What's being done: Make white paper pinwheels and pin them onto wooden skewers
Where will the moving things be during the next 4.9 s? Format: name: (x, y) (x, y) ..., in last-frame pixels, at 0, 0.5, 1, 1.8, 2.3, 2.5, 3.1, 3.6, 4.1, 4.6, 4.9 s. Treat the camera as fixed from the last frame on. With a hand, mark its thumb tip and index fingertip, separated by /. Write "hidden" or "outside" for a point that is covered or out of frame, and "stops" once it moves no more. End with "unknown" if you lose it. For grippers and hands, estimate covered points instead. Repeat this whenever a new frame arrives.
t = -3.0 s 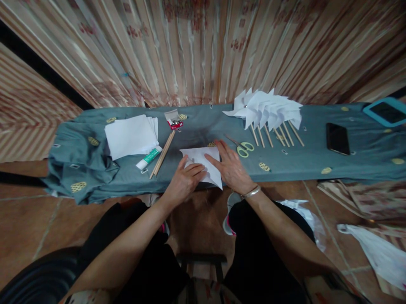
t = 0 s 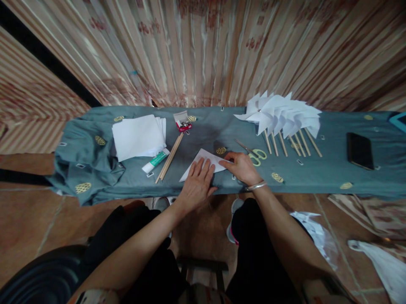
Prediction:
left hand: (215, 188)/(214, 167) (215, 187)/(214, 167) (214, 187)/(213, 167) (213, 189)/(212, 167) (204, 190)/(203, 169) (199, 190)/(197, 169) (188, 193)/(186, 172) (188, 193)/(184, 171) (197, 187)/(190, 163) (199, 183)/(194, 160) (197, 180)/(196, 161)
right hand: (220, 161)/(222, 163) (220, 161)/(222, 163) (220, 161)/(221, 162) (215, 168)/(221, 155) (224, 166)/(228, 154) (228, 165)/(232, 152) (232, 165)/(234, 153) (238, 162)/(233, 153) (218, 169)/(220, 157) (223, 167)/(222, 164) (225, 168)/(223, 166)

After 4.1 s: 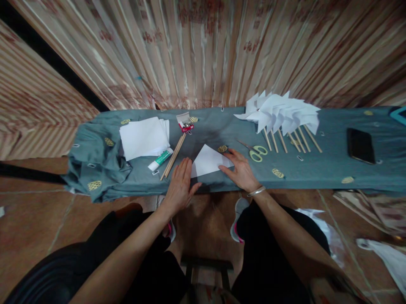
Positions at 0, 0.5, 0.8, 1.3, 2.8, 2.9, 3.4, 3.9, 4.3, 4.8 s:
white paper square: (208, 161) (209, 163) (208, 160) (211, 166) (190, 122) (184, 119) (205, 136) (193, 125) (198, 127) (200, 126)
green-handled scissors: (254, 151) (254, 151) (254, 151) (254, 151) (235, 143) (232, 142) (229, 141) (228, 152) (228, 164) (229, 160)
left hand: (200, 183)/(193, 160) (202, 179)/(197, 157) (200, 176)/(198, 158) (198, 171)/(193, 154) (180, 128)/(176, 127) (178, 128)/(174, 126) (193, 137)/(190, 134) (183, 131)/(179, 129) (187, 134)/(184, 132) (191, 130)/(186, 128)
right hand: (220, 166)/(222, 155) (224, 164)/(223, 162) (226, 165)/(224, 163) (230, 166)/(222, 167) (235, 149)/(236, 142) (232, 148)/(230, 144) (218, 146)/(223, 140) (225, 158)/(221, 154) (228, 171)/(219, 165) (228, 169)/(219, 164)

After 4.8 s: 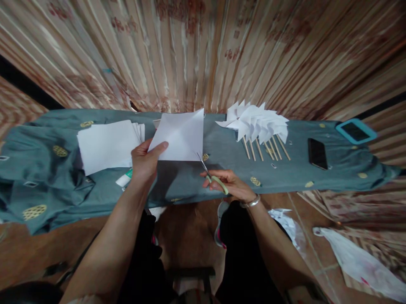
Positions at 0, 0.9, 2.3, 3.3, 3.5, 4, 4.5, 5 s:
white paper square: (180, 137) (174, 126) (183, 139) (184, 140) (184, 141) stops
left hand: (169, 143)/(163, 139) (165, 135)/(159, 133) (167, 143)/(165, 140) stops

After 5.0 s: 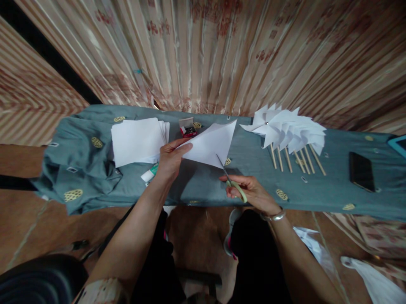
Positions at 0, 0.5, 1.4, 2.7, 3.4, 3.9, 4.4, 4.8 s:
white paper square: (211, 145) (211, 146) (215, 151) (216, 153) (214, 152) (214, 152) (212, 148) (209, 143)
left hand: (194, 144)/(191, 140) (194, 144)/(191, 140) (199, 149)/(196, 144) (200, 151)/(198, 145) (200, 152)/(198, 148) (201, 152)/(197, 149) (198, 152)/(195, 149) (195, 149)/(192, 146)
right hand: (226, 192)/(218, 181) (226, 191)/(218, 181) (226, 190)/(218, 181) (225, 190)/(218, 182) (224, 188)/(217, 184) (222, 187)/(217, 184) stops

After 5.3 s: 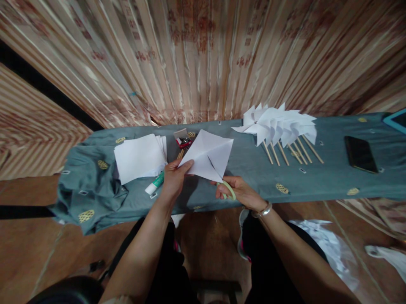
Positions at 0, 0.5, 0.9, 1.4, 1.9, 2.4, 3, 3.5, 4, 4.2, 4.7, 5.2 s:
white paper square: (207, 155) (208, 156) (207, 157) (206, 157) (204, 156) (203, 157) (188, 151) (213, 182) (222, 155) (214, 156) (199, 154) (179, 142)
green-handled scissors: (222, 181) (222, 181) (220, 181) (219, 181) (218, 181) (217, 181) (238, 185) (243, 165) (246, 156) (237, 156) (229, 161) (207, 190)
left hand: (194, 161)/(193, 159) (194, 162)/(192, 160) (193, 162)/(191, 159) (193, 162)/(190, 159) (191, 162)/(189, 159) (190, 162)/(189, 159) (178, 159)/(175, 156) (201, 177)/(200, 170) (206, 169)/(201, 157) (222, 178)/(214, 164) (204, 166)/(198, 159) (182, 155)/(179, 153)
right hand: (217, 187)/(215, 190) (217, 187)/(215, 191) (215, 188)/(215, 191) (213, 189)/(214, 189) (212, 190)/(211, 189) (209, 191)/(210, 189) (234, 195)/(230, 193) (231, 173)/(235, 155) (234, 161)/(238, 152) (225, 162)/(230, 153) (216, 164)/(221, 165) (199, 199)/(202, 198)

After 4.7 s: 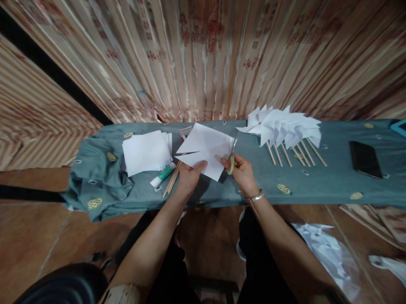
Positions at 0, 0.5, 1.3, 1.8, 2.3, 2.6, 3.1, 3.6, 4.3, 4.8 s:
white paper square: (204, 149) (185, 138) (191, 137) stops
green-handled scissors: (232, 158) (210, 184) (211, 181) stops
left hand: (208, 161)/(202, 155) (188, 150)/(185, 149) (194, 153)/(190, 152) stops
right hand: (220, 159)/(224, 162) (202, 192)/(205, 193) (203, 188)/(206, 190) (204, 186)/(205, 190) (204, 186)/(204, 190) stops

